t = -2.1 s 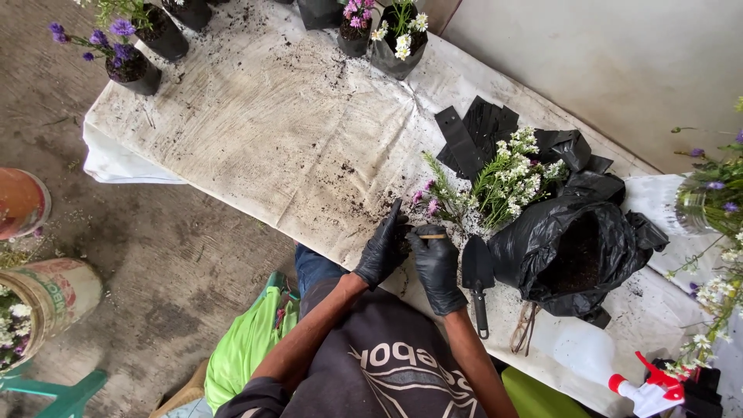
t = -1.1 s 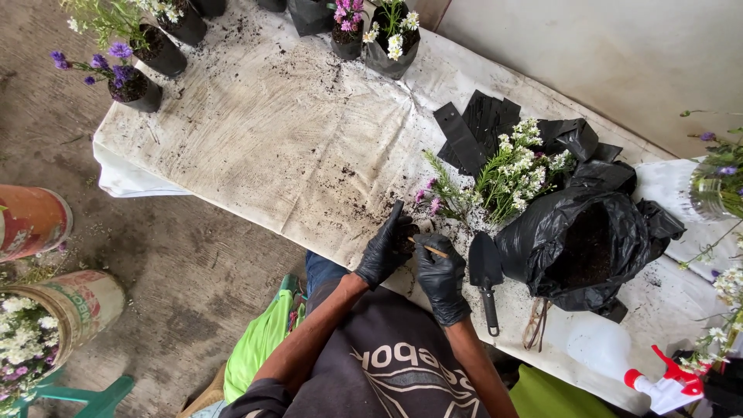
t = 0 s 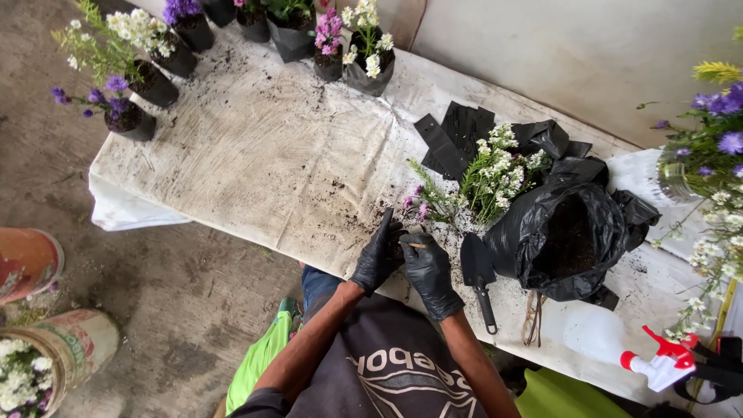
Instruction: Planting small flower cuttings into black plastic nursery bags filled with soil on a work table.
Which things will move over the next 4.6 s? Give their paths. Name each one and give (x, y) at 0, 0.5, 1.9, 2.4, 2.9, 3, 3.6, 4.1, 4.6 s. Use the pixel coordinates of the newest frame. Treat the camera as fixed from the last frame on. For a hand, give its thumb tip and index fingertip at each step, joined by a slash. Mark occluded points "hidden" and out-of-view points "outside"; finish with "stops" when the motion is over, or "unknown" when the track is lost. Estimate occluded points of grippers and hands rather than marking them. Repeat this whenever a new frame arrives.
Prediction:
thin wooden stick: (416, 245) (462, 251) hidden (519, 213) (572, 232) stops
small black nursery bag of soil: (396, 240) (397, 242) (415, 248) stops
small white flower cutting: hidden hidden hidden hidden hidden hidden (480, 182) (461, 177) (445, 180)
left hand: (405, 254)/(390, 209) (395, 262)/(388, 210) (356, 258)/(333, 213) (342, 253)/(323, 217) (362, 236)/(358, 210) (367, 235)/(365, 211) (469, 220)/(467, 212) (458, 211)/(455, 205) (453, 213)/(452, 209)
right hand: (402, 238)/(403, 235) (405, 244)/(413, 246) (464, 216)/(470, 220) (466, 211)/(466, 212) (467, 212)/(467, 211) (466, 212)/(468, 212) (459, 219)/(459, 217) (447, 217)/(447, 215) (434, 223)/(437, 221)

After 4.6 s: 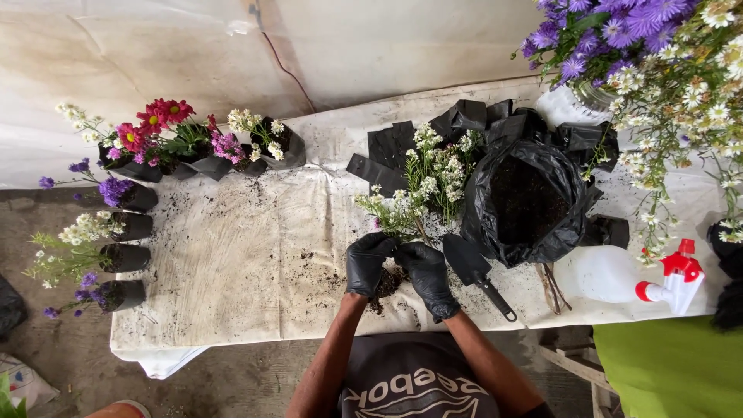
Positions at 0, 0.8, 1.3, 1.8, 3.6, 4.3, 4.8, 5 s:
small white flower cutting: (378, 212) (359, 224) (356, 226) (360, 226) (366, 234) (346, 274) (356, 271) (362, 264)
left hand: (397, 238)/(396, 235) (385, 250)/(383, 250) (383, 255)/(380, 253) (387, 254)/(384, 253) (382, 266)/(381, 264) (372, 299)/(376, 297) (388, 294)/(388, 293) (397, 287)/(399, 289)
right hand: (391, 253)/(392, 250) (445, 231)/(453, 219) (436, 221)/(440, 218) (435, 223)/(438, 220) (437, 213)/(438, 216) (448, 222)/(451, 217) (441, 238)/(446, 236) (437, 239)/(440, 237)

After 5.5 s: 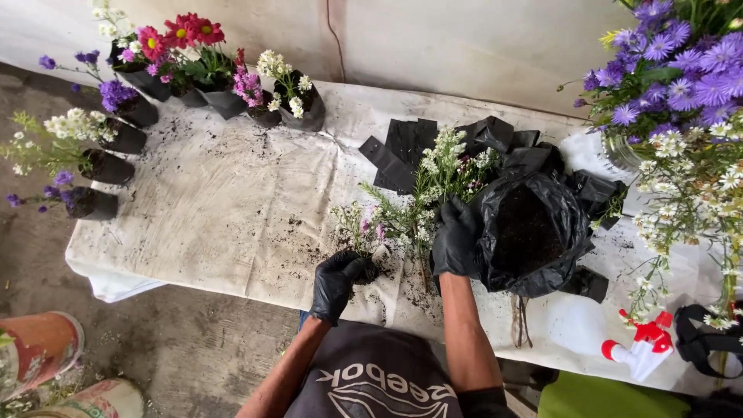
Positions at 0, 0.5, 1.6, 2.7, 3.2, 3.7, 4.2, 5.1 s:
thin wooden stick: (423, 268) (423, 268) (423, 268) (423, 268) (423, 268) (421, 279) (436, 264) (457, 247)
small black nursery bag of soil: (365, 269) (365, 269) (365, 269) (361, 277) (365, 271) (366, 276) (362, 279) (352, 289)
small white flower cutting: (349, 223) (376, 183) (341, 249) (357, 261) (360, 255) (363, 262) (360, 267) (353, 275)
bushy white flower cutting: hidden hidden (426, 229) (426, 229) (426, 229) (425, 241) (433, 244) (434, 249)
left hand: (372, 259)/(371, 259) (386, 219)/(383, 219) (365, 253)/(358, 256) (344, 278)/(352, 283) (359, 269)/(358, 265) (354, 273)/(357, 262) (359, 280)/(353, 263) (354, 288)/(345, 279)
right hand: (444, 200)/(449, 194) (435, 211)/(438, 203) (389, 270)/(383, 259) (453, 303)/(454, 298) (428, 285)/(430, 281) (418, 288)/(417, 283) (442, 271)/(436, 257) (479, 254)/(478, 254)

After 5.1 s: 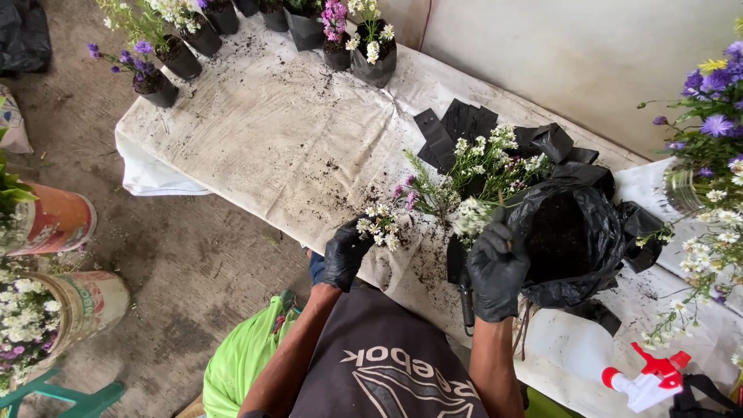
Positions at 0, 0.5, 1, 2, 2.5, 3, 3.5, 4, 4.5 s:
thin wooden stick: (497, 218) (454, 222) (470, 236) (442, 229) (446, 211) (457, 212) (454, 211) (454, 210) (467, 197)
small black nursery bag of soil: (374, 237) (377, 237) (378, 235) (378, 242) (385, 239) stops
bushy white flower cutting: (471, 217) (456, 199) (460, 209) (466, 215) (467, 221) (468, 223) (470, 221) (468, 220) (468, 211)
right hand: (517, 231)/(516, 231) (473, 229)/(473, 228) (478, 248)/(463, 231) (400, 226)/(402, 220) (409, 224)/(406, 220) (413, 223)/(412, 220) (411, 215)/(410, 215) (407, 208)/(408, 207) (436, 220)/(431, 215)

